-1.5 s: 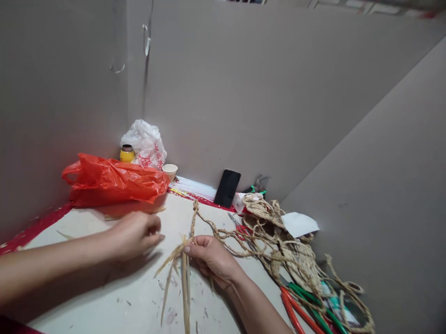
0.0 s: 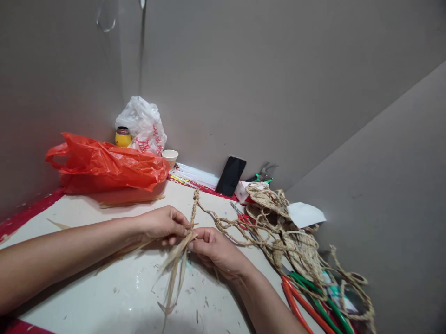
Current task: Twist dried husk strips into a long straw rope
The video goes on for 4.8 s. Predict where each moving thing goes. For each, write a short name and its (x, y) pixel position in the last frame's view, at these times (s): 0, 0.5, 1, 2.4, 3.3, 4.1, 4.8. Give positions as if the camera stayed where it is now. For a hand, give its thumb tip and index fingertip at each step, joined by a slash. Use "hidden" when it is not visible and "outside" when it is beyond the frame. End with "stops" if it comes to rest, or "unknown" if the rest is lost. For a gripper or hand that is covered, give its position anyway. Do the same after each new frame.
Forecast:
dried husk strip: (139, 247) (135, 255) (130, 255) hidden hidden hidden hidden
left hand: (194, 236)/(192, 239) (195, 231)/(193, 237) (193, 218)/(192, 234) (181, 234)/(184, 243) (184, 244)/(187, 240) (186, 244)/(188, 240) (187, 234)/(186, 244)
right hand: (183, 245)/(184, 253) (189, 234)/(196, 250) (192, 228)/(196, 242) (187, 233)/(198, 249) (181, 234)/(189, 252) (183, 232)/(192, 248) (186, 235)/(191, 249)

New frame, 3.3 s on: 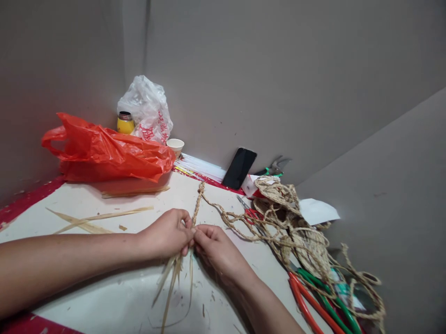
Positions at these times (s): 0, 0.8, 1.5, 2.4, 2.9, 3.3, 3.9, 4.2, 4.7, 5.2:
left hand: (192, 238)/(194, 234) (194, 238)/(195, 234) (194, 228)/(193, 238) (192, 233)/(187, 241) (196, 235)/(190, 240) (200, 230)/(190, 233) (196, 235)/(191, 240) (192, 235)/(189, 244) (192, 235)/(194, 247) (191, 253)/(194, 248)
right hand: (188, 228)/(196, 247) (191, 226)/(200, 242) (194, 230)/(199, 244) (198, 237)/(201, 251) (189, 243)/(188, 259) (190, 286)/(209, 306) (193, 229)/(201, 249) (191, 230)/(200, 247) (190, 231)/(194, 250) (188, 229)/(200, 253)

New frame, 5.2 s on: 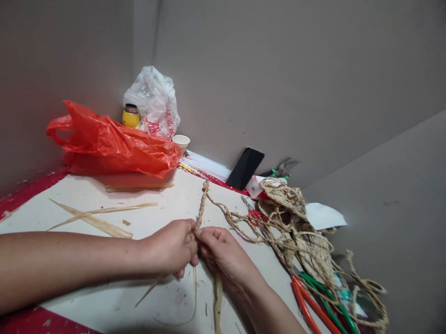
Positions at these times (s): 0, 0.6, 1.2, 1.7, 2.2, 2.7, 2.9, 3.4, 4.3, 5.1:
dried husk strip: (108, 211) (108, 211) (111, 220) (105, 235) (190, 238) (129, 261) (145, 273) (147, 268) (152, 272) (161, 272)
left hand: (196, 252)/(199, 246) (197, 234)/(193, 244) (147, 203)/(143, 204) (171, 209)/(172, 211) (198, 235)/(187, 235) (201, 234)/(195, 237) (202, 234)/(197, 240) (198, 232)/(195, 242) (191, 232)/(188, 238) (193, 237)/(188, 239)
right hand: (194, 228)/(205, 252) (197, 235)/(198, 244) (200, 234)/(200, 245) (199, 234)/(198, 244) (201, 233)/(201, 243) (201, 233)/(202, 244) (200, 233)/(201, 245) (199, 233)/(199, 245) (189, 234)/(200, 249) (197, 242)/(197, 255)

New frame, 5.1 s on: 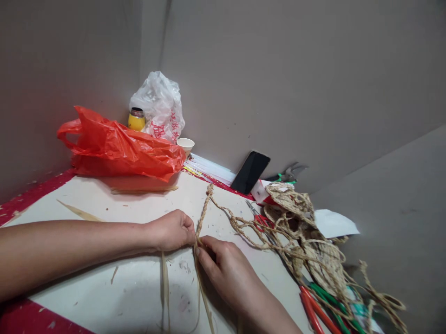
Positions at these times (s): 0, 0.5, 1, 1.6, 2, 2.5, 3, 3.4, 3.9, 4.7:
dried husk strip: (165, 276) (163, 282) (162, 286) (159, 282) (152, 279) (159, 284) hidden hidden hidden hidden
left hand: (197, 241)/(192, 243) (198, 242)/(197, 244) (203, 237)/(196, 238) (207, 236)/(198, 239) (203, 235)/(196, 243) (199, 234)/(195, 248) (194, 247)/(195, 244) (194, 253)/(199, 248) (200, 234)/(201, 242) (200, 241)/(193, 249)
right hand: (202, 247)/(201, 260) (188, 250)/(191, 277) unknown

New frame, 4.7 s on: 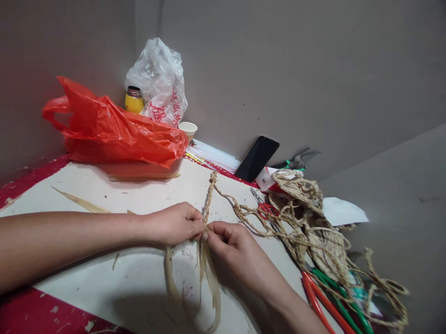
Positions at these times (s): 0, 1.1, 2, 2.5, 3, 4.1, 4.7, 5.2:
braided straw rope: (206, 212) (206, 214) (204, 211) (202, 213) (205, 198) (205, 213) stops
left hand: (203, 230)/(195, 238) (209, 236)/(201, 244) (196, 234)/(191, 244) (178, 261)/(188, 250) unknown

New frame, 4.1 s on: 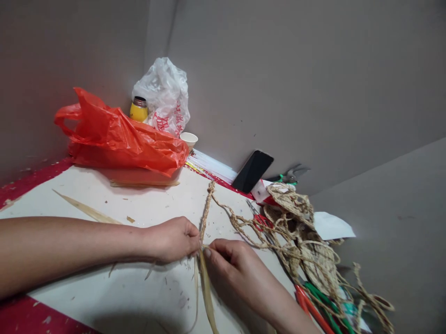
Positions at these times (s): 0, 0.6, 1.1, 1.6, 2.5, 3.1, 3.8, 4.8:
braided straw rope: (204, 223) (204, 223) (206, 222) (202, 223) (214, 232) (215, 234) (215, 245) (215, 240)
left hand: (199, 247)/(194, 256) (207, 250)/(196, 258) (213, 244)/(201, 254) (197, 241)/(192, 255) (201, 230)/(183, 237) (187, 236)/(186, 240) (220, 287)/(202, 274) (213, 254)/(213, 247)
right hand: (204, 253)/(214, 273) (189, 278)/(196, 300) (205, 233)/(202, 264) (200, 238)/(207, 261) (217, 256)/(215, 267) (213, 255)/(209, 266) (211, 260)/(210, 270) (218, 260)/(218, 271)

